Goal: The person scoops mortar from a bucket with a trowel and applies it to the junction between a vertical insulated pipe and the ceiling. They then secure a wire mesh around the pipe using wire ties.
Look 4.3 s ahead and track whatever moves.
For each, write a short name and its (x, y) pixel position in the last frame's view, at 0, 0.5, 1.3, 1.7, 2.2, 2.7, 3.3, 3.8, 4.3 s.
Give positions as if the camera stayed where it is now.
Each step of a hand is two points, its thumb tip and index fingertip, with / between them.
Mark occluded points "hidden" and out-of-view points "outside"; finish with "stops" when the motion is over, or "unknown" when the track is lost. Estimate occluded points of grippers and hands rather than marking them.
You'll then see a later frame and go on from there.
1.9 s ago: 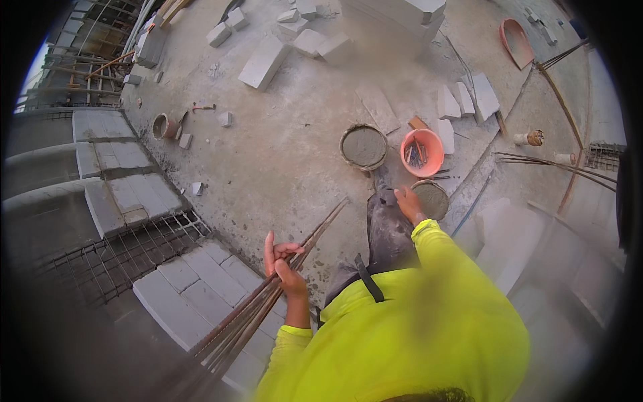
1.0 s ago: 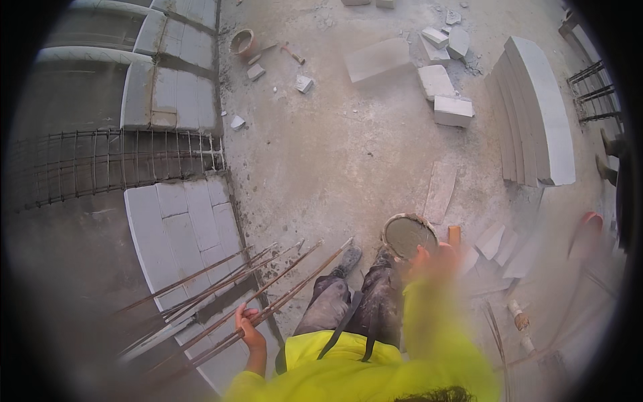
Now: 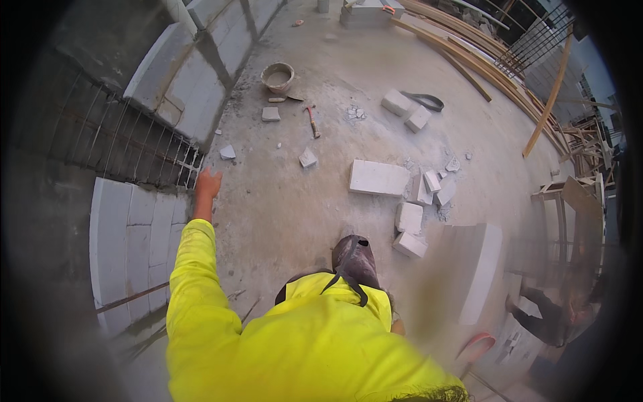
mortar bucket with wire handle: (388, 284) (401, 206) (392, 95) (381, 58) (349, 8) (310, 5) (303, 9) stops
wooden-handled trowel: hidden (355, 3) (355, 3) (355, 3) (355, 3) (355, 3) (355, 3) (361, 8) (322, 5)
orange tape measure: (298, 23) (298, 23) (298, 23) (298, 23) (298, 23) (298, 23) (298, 23) (299, 27) (312, 32)
left hand: (220, 173)/(209, 166) (228, 70)/(216, 65) (221, 32)/(211, 33) (247, 16)/(237, 18) (255, 13)/(248, 16) (260, 2)/(254, 5) (296, 18)/(292, 19) (303, 31)/(299, 29) (314, 32)/(311, 33)
right hand: (391, 320)/(396, 322) (417, 222)/(415, 224) (405, 103)/(411, 103) (387, 61)/(390, 59) (355, 2)/(357, 4) outside/(314, 1) outside (357, 6)/(361, 9) (320, 2)/(322, 3)

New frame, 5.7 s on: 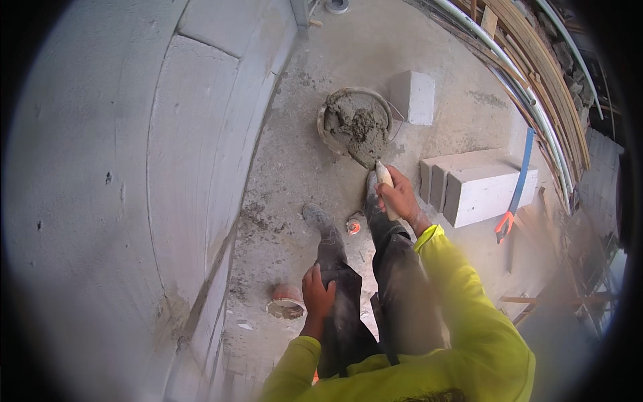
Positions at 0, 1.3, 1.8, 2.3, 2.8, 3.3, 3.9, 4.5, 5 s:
wooden-handled trowel: (377, 161) hidden (427, 169) (354, 143) (339, 141) (361, 152) hidden hidden hidden
left hand: (333, 283)/(317, 265) (306, 327)/(292, 323) (281, 314)/(269, 302) (310, 286)/(294, 269) (308, 285)/(296, 268) (307, 276)/(295, 258) (286, 296)/(268, 280) (283, 308)/(270, 299) (259, 299)/(245, 285)

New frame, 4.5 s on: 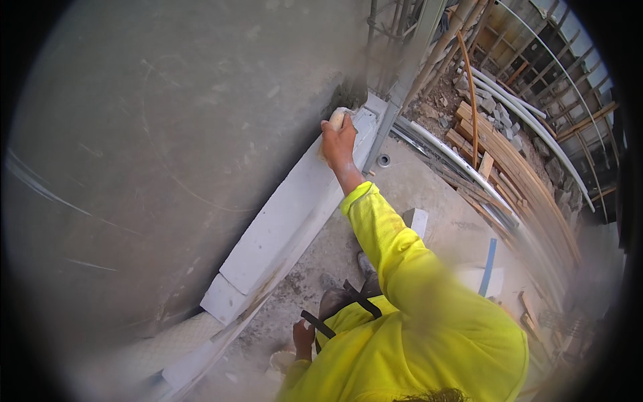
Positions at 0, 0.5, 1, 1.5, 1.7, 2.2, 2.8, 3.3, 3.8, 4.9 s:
mortar bucket with wire handle: (378, 233) (378, 233) (378, 233) (378, 233) (379, 231) (384, 263) (359, 283) (366, 262) (359, 245) (366, 254)
wooden-handled trowel: (342, 109) (331, 128) (422, 243) (432, 284) (435, 289) (407, 227) (344, 229) (372, 194) (388, 225) (390, 271)
left hand: (314, 324)/(305, 319) (306, 307)/(299, 298) (321, 291)/(317, 284) (404, 245)/(398, 237) (386, 240)/(384, 247) (406, 269)/(401, 275) (336, 320)/(333, 327) (360, 298)/(344, 282) (358, 277)/(350, 265) (364, 290)/(349, 275)
right hand: (323, 121)/(332, 115) (321, 140)/(326, 133) (409, 256)/(413, 252) (425, 294)/(427, 292) (429, 300)/(430, 298) (408, 244)/(404, 238) (357, 251)/(356, 241) (384, 218)/(378, 206) (399, 239)/(396, 226) (395, 283)/(387, 265)

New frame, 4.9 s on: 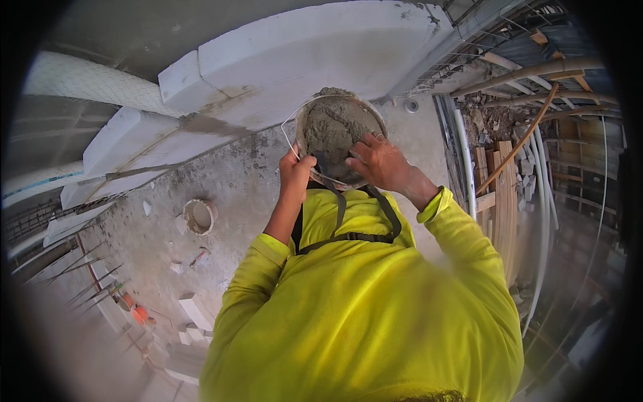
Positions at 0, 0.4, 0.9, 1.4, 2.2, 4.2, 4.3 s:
wooden-handled trowel: (352, 153) (359, 148) (358, 155) (363, 155) (358, 162) (377, 112) (385, 97)
right hand: (347, 167)/(353, 146) (296, 253)/(301, 240) (376, 159)/(383, 144) (380, 173)/(375, 157) (356, 182)/(358, 177) (399, 126)/(387, 118) (407, 113)/(395, 104)

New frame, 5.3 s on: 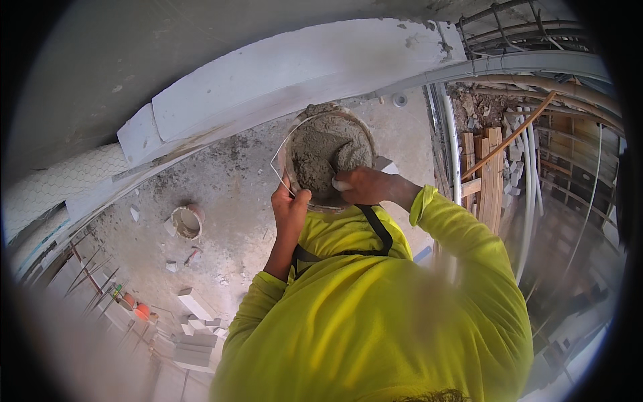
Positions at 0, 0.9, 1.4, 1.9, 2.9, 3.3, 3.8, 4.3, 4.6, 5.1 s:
wooden-handled trowel: (344, 176) (450, 24) (462, 44) (469, 57) (473, 70) (474, 56) (470, 53) (371, 126) (357, 158) (344, 191)
left hand: (305, 193)/(298, 164) (295, 192)/(290, 166) (290, 191)/(285, 163) (292, 188)/(290, 162) (292, 188)/(288, 161) (292, 189)/(288, 163) (295, 190)/(292, 164) (296, 188)/(293, 164) (301, 189)/(293, 163) (302, 194)/(293, 166)
right hand: (347, 197)/(340, 184) (466, 63)/(462, 39) (475, 79)/(475, 59) (478, 84)/(479, 75) (472, 87)/(476, 82) (480, 63)/(467, 70) (469, 58)/(456, 69) (392, 156)/(384, 138) (378, 173)/(371, 158) (352, 207)/(347, 196)

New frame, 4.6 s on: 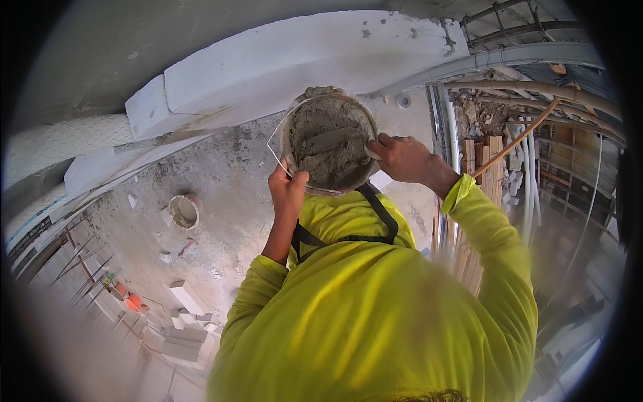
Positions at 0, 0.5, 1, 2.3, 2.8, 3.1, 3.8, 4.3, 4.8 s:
wooden-handled trowel: (362, 146) (347, 178) (406, 96) (357, 165) (419, 28) (421, 19) (376, 88) (364, 152) (366, 160)
right hand: (382, 161)/(375, 146) (355, 194)/(350, 182) (423, 119)/(416, 96) (363, 183)/(355, 174) (436, 57)/(427, 30) (443, 46)/(433, 25) (400, 110)/(389, 93) (369, 167)/(366, 157) (382, 175)/(374, 162)

